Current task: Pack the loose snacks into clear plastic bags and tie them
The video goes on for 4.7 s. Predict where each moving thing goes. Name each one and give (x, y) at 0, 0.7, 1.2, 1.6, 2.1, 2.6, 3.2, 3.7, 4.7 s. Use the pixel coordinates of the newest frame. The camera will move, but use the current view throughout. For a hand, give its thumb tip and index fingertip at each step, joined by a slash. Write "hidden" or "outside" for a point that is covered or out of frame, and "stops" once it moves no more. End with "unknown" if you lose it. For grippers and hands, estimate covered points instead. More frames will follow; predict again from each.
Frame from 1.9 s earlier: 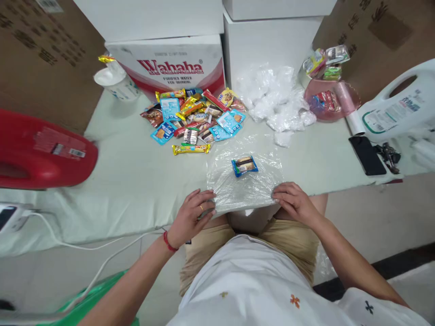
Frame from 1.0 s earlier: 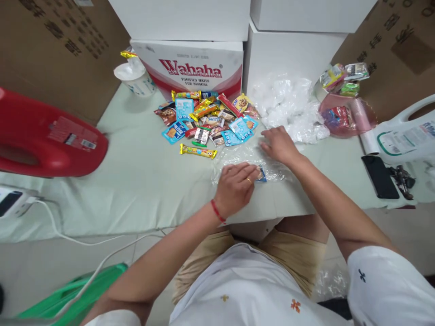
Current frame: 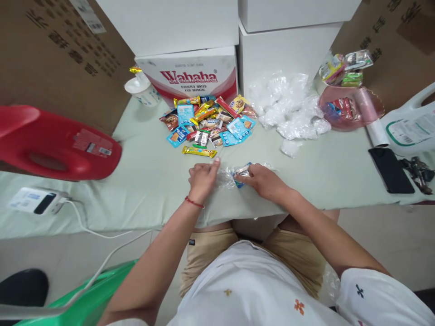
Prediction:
clear plastic sheet: (238, 176) (246, 170) (252, 168) (254, 172) (257, 177) (282, 178) (340, 108) (355, 113) (355, 113)
dark blue snack packet: (242, 176) (243, 176) (252, 169) (253, 172) (256, 176) (280, 178) (340, 108) (355, 113) (355, 113)
clear plastic sheet: hidden hidden hidden hidden hidden hidden hidden (308, 130) (265, 182)
right hand: (249, 179)/(236, 179) (258, 181)/(245, 179) (265, 169)/(266, 168) (258, 173)/(250, 170) (262, 177)/(258, 173) (284, 181)/(284, 173) (353, 100)/(358, 104) (303, 137)/(298, 133) (289, 188)/(289, 192)

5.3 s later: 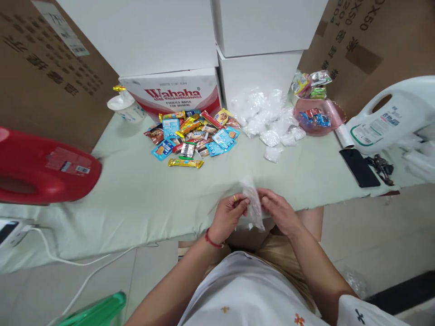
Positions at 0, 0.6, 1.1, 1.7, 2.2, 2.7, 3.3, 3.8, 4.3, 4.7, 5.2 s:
clear plastic sheet: (252, 205) (249, 189) (237, 190) (251, 198) (241, 193) (239, 191) (245, 190) (247, 191) (244, 196) (241, 193) (232, 198)
left hand: (251, 198)/(249, 204) (229, 192)/(224, 196) (241, 197)/(235, 201) (216, 199)/(211, 202) (192, 192)/(187, 193) (198, 194)/(191, 197) (209, 197)/(201, 195) (226, 194)/(227, 196) (221, 195)/(218, 200) (226, 191)/(225, 196) (210, 186)/(208, 192)
right hand: (262, 198)/(253, 194) (268, 192)/(268, 193) (246, 204)/(245, 199) (284, 184)/(284, 187) (292, 187)/(291, 189) (283, 195)/(279, 195) (237, 210)/(227, 213) (245, 213)/(238, 214) (267, 207)/(261, 200) (243, 199)/(256, 182) (243, 198)/(250, 192)

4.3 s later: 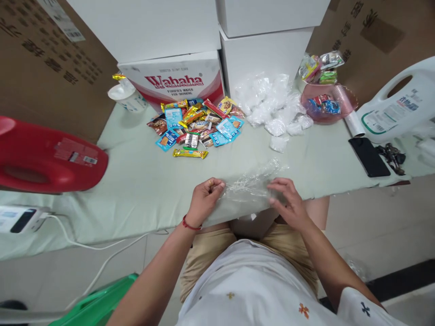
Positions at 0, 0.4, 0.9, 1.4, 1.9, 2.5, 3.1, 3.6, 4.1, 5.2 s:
clear plastic sheet: (250, 186) (246, 182) (235, 188) (243, 185) (240, 189) (235, 184) (235, 182) (238, 174) (234, 179) (223, 182)
left hand: (227, 184)/(224, 190) (232, 180)/(231, 185) (216, 175)/(214, 181) (243, 180)/(236, 176) (210, 168)/(210, 180) (199, 172)/(199, 185) (217, 161)/(212, 162) (210, 158)/(209, 151) (220, 189)/(220, 172) (219, 188)/(218, 173)
right hand: (273, 196)/(267, 189) (249, 188)/(262, 172) (250, 187)/(256, 182) (248, 189)/(252, 187) (272, 182)/(272, 184) (264, 154)/(265, 159) (259, 149)/(262, 154) (263, 169)/(268, 147) (259, 144)/(259, 143) (226, 136)/(226, 131)

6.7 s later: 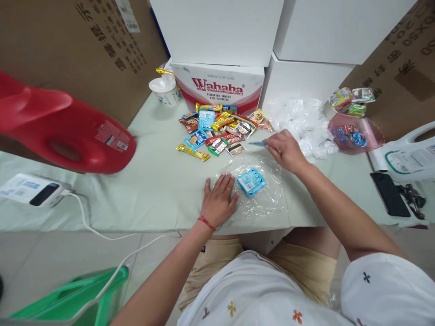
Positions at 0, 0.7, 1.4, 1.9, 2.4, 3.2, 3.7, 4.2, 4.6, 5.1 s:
clear plastic sheet: (257, 190) (257, 190) (257, 190) (257, 190) (257, 190) (257, 190) (249, 192) (251, 196) (251, 196) (246, 193)
light blue biscuit packet: (258, 143) (245, 178) stops
light blue biscuit packet: (206, 120) (206, 120) (202, 121) (191, 130) (192, 143) (242, 176) (242, 173) (239, 175) (248, 172) (243, 176)
light blue biscuit packet: (196, 139) (196, 139) (196, 139) (196, 139) (193, 148) (243, 178) (254, 174) (242, 176) (250, 175) (250, 175)
left hand: (238, 193)/(237, 178) (236, 193)/(235, 177) (235, 192)/(235, 180) (235, 193)/(234, 180) (234, 193)/(234, 180) (227, 186)/(224, 177) (228, 226)/(230, 214) (224, 215)/(229, 207) (224, 221)/(227, 206) (218, 210)/(223, 210)
right hand: (265, 147)/(260, 145) (247, 189)/(242, 176) (207, 123)/(200, 111) (186, 111)/(193, 120) (198, 144)/(197, 137) (253, 190)/(242, 183) (279, 215)/(271, 211) (250, 182)/(240, 170) (248, 167)/(241, 168) (263, 218)/(257, 203)

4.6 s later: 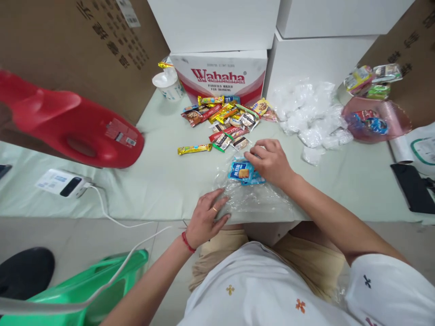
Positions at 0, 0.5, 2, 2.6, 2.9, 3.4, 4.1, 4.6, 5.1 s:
clear plastic sheet: (253, 190) (247, 186) (241, 169) (245, 171) (243, 172) (247, 169) (247, 170) (256, 171) (261, 174)
light blue biscuit packet: (251, 179) (251, 179) (244, 172) (242, 173) (241, 174) (245, 169) (245, 171) (256, 173) (261, 174)
light blue biscuit packet: (241, 172) (241, 172) (242, 169) (242, 171) (241, 172) (245, 167) (245, 169) (256, 171) (261, 174)
light blue biscuit packet: (250, 165) (245, 169) (239, 164) (242, 167) (241, 169) (244, 166) (245, 168) (256, 170) (261, 174)
light blue biscuit packet: (252, 168) (253, 168) (241, 165) (243, 169) (242, 170) (246, 167) (246, 169) (257, 171) (261, 174)
left hand: (227, 213)/(230, 199) (220, 203)/(225, 203) (243, 181)/(256, 179) (230, 165)/(236, 163) (212, 148)/(213, 154) (233, 164)/(231, 168) (239, 169)/(232, 165) (246, 171)/(247, 167) (272, 187)/(275, 188)
right hand: (250, 160)/(243, 161) (266, 211)/(259, 196) (247, 168)/(240, 167) (248, 179)/(238, 175) (245, 183)/(235, 176) (246, 185)/(235, 178) (247, 189)/(237, 181) (273, 176)/(272, 176) (282, 177)/(274, 183)

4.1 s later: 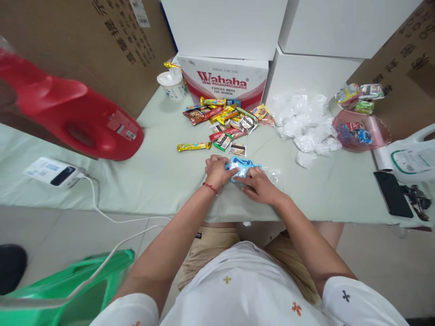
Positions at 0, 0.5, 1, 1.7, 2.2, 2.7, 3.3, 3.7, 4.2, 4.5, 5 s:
clear plastic sheet: (243, 169) (252, 171) (256, 173) (267, 185) (381, 107) (357, 131) stops
light blue biscuit packet: (241, 170) (252, 173) (256, 173) (267, 185) (381, 107) (357, 131) stops
light blue biscuit packet: (241, 168) (252, 171) (256, 173) (267, 185) (381, 107) (357, 131) stops
light blue biscuit packet: (241, 168) (252, 170) (256, 173) (267, 185) (381, 107) (357, 131) stops
light blue biscuit packet: (243, 168) (253, 171) (256, 173) (267, 185) (381, 107) (357, 131) stops
clear plastic sheet: hidden hidden hidden hidden (321, 132) (318, 133) (269, 148) (268, 155) (255, 148) (262, 153) (266, 149)
left hand: (236, 169)/(229, 164) (242, 170)/(243, 166) (266, 187)/(270, 188) (278, 189)/(268, 181) (236, 199)/(242, 197) (236, 200)/(244, 196) (260, 176)/(257, 171) (263, 154)/(257, 156) (256, 148)/(250, 148) (259, 151)/(252, 152) (259, 154)/(254, 156)
right hand: (242, 187)/(234, 179) (268, 176)/(266, 176) (276, 177)/(269, 182) (281, 190)/(277, 188) (378, 106)/(376, 107) (331, 117)/(328, 123) (287, 151)/(285, 152) (291, 153)/(290, 156) (291, 152)/(294, 148) (283, 152)/(283, 153) (276, 153)/(277, 153)

